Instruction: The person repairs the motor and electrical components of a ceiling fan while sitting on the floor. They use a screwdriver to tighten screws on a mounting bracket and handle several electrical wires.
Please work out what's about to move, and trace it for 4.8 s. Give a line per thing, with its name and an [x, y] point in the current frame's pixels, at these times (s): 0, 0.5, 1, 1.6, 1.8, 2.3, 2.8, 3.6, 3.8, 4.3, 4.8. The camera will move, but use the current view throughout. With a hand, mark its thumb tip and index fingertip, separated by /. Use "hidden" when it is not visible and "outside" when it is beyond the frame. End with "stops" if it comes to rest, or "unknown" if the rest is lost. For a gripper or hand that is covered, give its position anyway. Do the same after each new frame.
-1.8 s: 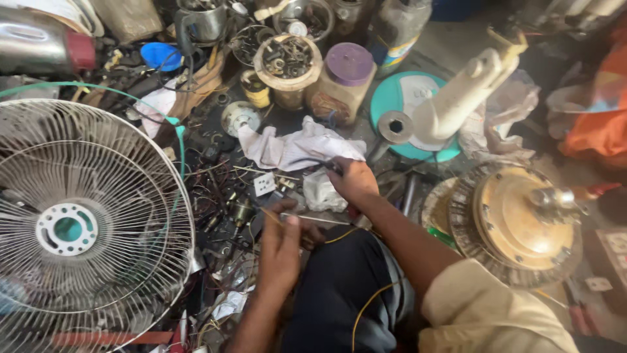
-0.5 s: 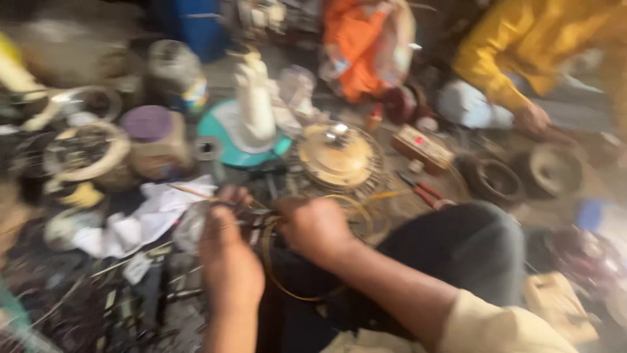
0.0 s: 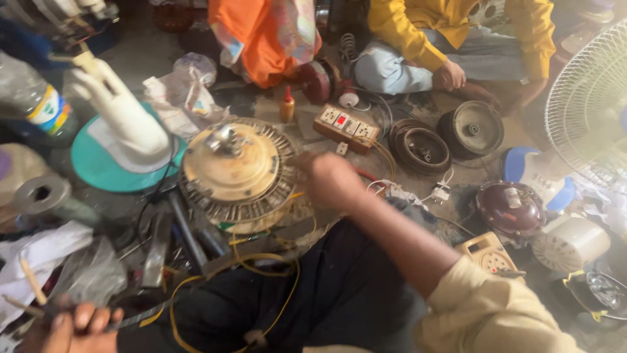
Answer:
screwdriver with green handle and yellow shaft: [244, 239] [244, 239] [244, 239] [244, 239] [244, 239] [244, 239] [244, 239] [241, 250] [274, 251] [275, 172] [259, 169]
test probe with wire lead: [25, 307] [89, 269] [81, 261] [101, 266] [105, 273] [99, 284] [103, 285] [102, 282] [98, 282] [102, 277] [110, 280]
test probe with wire lead: [34, 284] [104, 258] [98, 254] [103, 263] [109, 266] [106, 270] [119, 267] [111, 275] [102, 274] [109, 272] [120, 277]
left hand: [47, 297]/[68, 283] [90, 264]/[101, 259] [105, 261]/[110, 258] [115, 304]/[126, 295] [111, 311]/[117, 306] [102, 315]/[113, 303] [112, 313]/[117, 309] [107, 314]/[115, 297] [90, 310]/[116, 292] [96, 307]/[118, 291] [105, 309]/[120, 300]
right hand: [297, 185]/[290, 166] [349, 156]/[341, 146] [366, 133]/[370, 126] [326, 158]/[328, 152] [314, 208]/[309, 205] [312, 201]/[303, 197] [260, 250]/[241, 246] [258, 259]/[259, 237] [279, 254]/[278, 243] [281, 183]/[278, 172] [259, 163]/[254, 164]

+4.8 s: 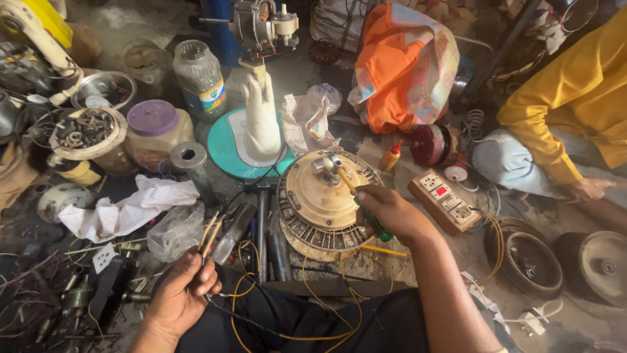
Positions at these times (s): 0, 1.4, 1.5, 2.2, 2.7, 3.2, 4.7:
cream ceiling fan motor: [327, 189] [317, 154] [319, 154] [316, 159] [313, 171] [314, 177] [307, 177]
screwdriver with green handle and yellow shaft: [359, 199] [362, 181] [364, 181] [359, 185] [352, 193] [348, 194] [338, 200]
test probe with wire lead: [207, 235] [318, 178] [319, 179] [321, 187] [317, 189] [314, 196] [302, 202]
test probe with wire lead: [214, 236] [325, 175] [326, 175] [327, 185] [322, 189] [319, 194] [306, 202]
left hand: [193, 257]/[206, 255] [311, 186]/[301, 183] [313, 186]/[298, 187] [315, 194]/[306, 189] [309, 198]/[302, 192] [307, 202]/[302, 194] [301, 207]/[290, 201]
right hand: [362, 194]/[355, 193] [387, 193]/[366, 193] [390, 194]/[369, 193] [385, 196]/[365, 197] [377, 201]/[357, 203] [368, 204]/[350, 207] [356, 210]/[342, 210]

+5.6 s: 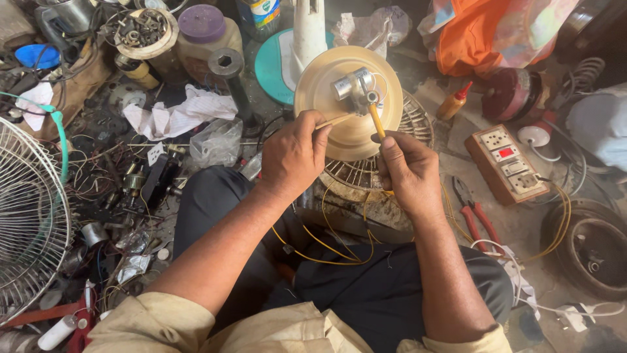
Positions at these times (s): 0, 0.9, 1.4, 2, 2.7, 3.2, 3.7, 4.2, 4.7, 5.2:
cream ceiling fan motor: [348, 102] [349, 104] [349, 105] [349, 106] [349, 106] [349, 114] [342, 123] [353, 124] [355, 124] [359, 124]
screwdriver with green handle and yellow shaft: [380, 132] [380, 134] [381, 135] [380, 135] [379, 133] [381, 130] [378, 132] [380, 130] [382, 128] [341, 187]
test probe with wire lead: [330, 123] [331, 123] [332, 124] [331, 125] [331, 125] [251, 105] [280, 96] [300, 91] [295, 99] [302, 129]
test probe with wire lead: [335, 122] [336, 123] [337, 123] [336, 124] [336, 123] [257, 103] [282, 95] [303, 90] [298, 97] [304, 127]
left hand: [329, 126]/[320, 120] [329, 128]/[320, 122] [330, 127]/[319, 124] [330, 127]/[319, 126] [330, 127]/[318, 128] [256, 118]/[265, 122] [277, 108]/[287, 108] [299, 98]/[303, 101] [291, 105]/[297, 111] [298, 146]/[310, 145]
right hand: [387, 140]/[373, 140] [386, 141]/[373, 141] [386, 141]/[373, 141] [385, 141]/[372, 142] [386, 140]/[372, 143] [387, 137]/[377, 139] [383, 139]/[373, 142] [383, 137]/[378, 139] [384, 135]/[381, 139] [320, 192]/[334, 186]

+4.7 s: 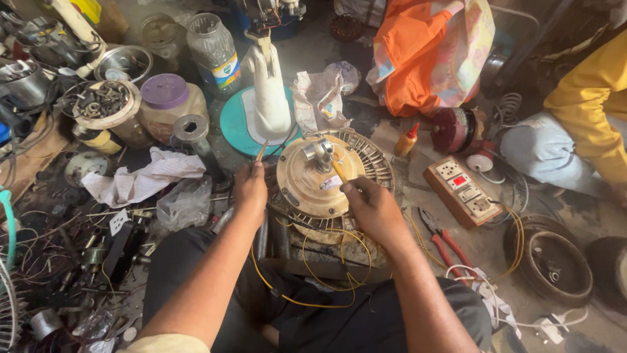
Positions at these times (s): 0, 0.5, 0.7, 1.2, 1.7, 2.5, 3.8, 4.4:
screwdriver with green handle and yellow shaft: [344, 179] [313, 241] [314, 240] [384, 207] [376, 208] [384, 209] [392, 209] [394, 208]
test probe with wire lead: [260, 157] [269, 187] [275, 189] [272, 204] [274, 202] stops
test probe with wire lead: [263, 154] [271, 185] [280, 190] [361, 174] [348, 173] [350, 172] [352, 185] [353, 180]
left hand: [256, 163]/[262, 167] [267, 204]/[279, 202] [278, 205]/[291, 199] [261, 214]/[258, 207] [267, 213]/[264, 206] stops
right hand: [347, 186]/[345, 189] [294, 249]/[306, 241] [292, 245]/[306, 237] [368, 199]/[373, 187] [360, 203]/[364, 192] [371, 206]/[371, 197] [378, 209]/[380, 203] [380, 208]/[380, 202]

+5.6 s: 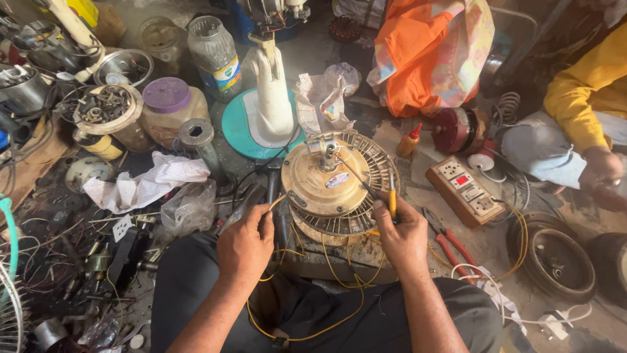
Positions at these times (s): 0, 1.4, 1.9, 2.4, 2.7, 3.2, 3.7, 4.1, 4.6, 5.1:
screwdriver with green handle and yellow shaft: [393, 208] [398, 208] [397, 208] [393, 209] [391, 210] [394, 209] [388, 209] [385, 211] [383, 210] [367, 216]
test probe with wire lead: [276, 202] [275, 203] [275, 202] [276, 203] [275, 203] [274, 203] [274, 204] [275, 203] [274, 203] [263, 188]
test probe with wire lead: [355, 174] [358, 179] [355, 175] [351, 183] [351, 187] [352, 182] [352, 178] [349, 179] [349, 179] [343, 198]
left hand: [270, 214]/[267, 209] [269, 215]/[265, 210] [269, 215]/[265, 210] [269, 215]/[266, 210] [270, 215]/[266, 209] [269, 215]/[265, 210] [269, 216]/[265, 211] [269, 217]/[266, 212] [269, 216]/[266, 210] [256, 204]/[255, 201]
right hand: [378, 205]/[379, 197] [381, 206]/[382, 198] [379, 205]/[380, 199] [377, 208]/[380, 199] [376, 209]/[379, 201] [379, 207]/[382, 199] [372, 206]/[374, 198] [367, 209]/[370, 199] [365, 210]/[369, 199] [343, 219]/[347, 209]

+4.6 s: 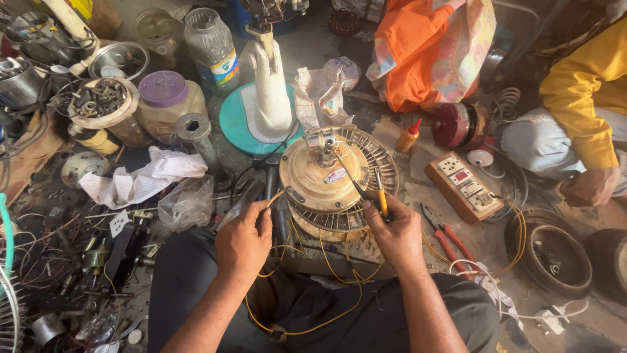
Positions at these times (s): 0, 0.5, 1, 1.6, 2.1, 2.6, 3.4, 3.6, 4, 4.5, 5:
cream ceiling fan motor: [323, 174] [323, 174] [323, 174] [323, 174] [323, 174] [323, 174] [323, 174] [323, 174] [323, 177] [329, 158] [346, 141]
screwdriver with green handle and yellow shaft: [383, 206] [367, 212] [290, 242] [337, 198] [338, 200] [344, 202] [342, 198] [342, 197] [354, 175] [366, 183] [385, 172]
test probe with wire lead: [273, 198] [262, 183] [245, 183] [243, 188] [247, 190] [248, 191] [244, 196] [246, 197] [244, 198] [282, 184] [341, 167]
test probe with wire lead: [349, 175] [343, 194] [259, 188] [248, 195] [251, 198] [252, 199] [253, 203] [254, 203] [249, 205] [287, 193] [346, 167]
left hand: [269, 211]/[266, 205] [255, 199]/[254, 196] [257, 199]/[258, 202] [241, 205]/[245, 206] [244, 206]/[249, 206] [244, 208]/[249, 206] [244, 214]/[248, 212] [245, 214]/[249, 212] [241, 215]/[245, 214] [276, 200]/[269, 195] [327, 177]/[325, 169]
right hand: [366, 206]/[369, 195] [343, 215]/[347, 205] [280, 244]/[289, 234] [330, 201]/[338, 188] [332, 201]/[336, 185] [337, 202]/[341, 185] [338, 199]/[336, 189] [338, 198]/[338, 187] [351, 176]/[350, 178] [371, 177]/[360, 196] [393, 172]/[375, 193]

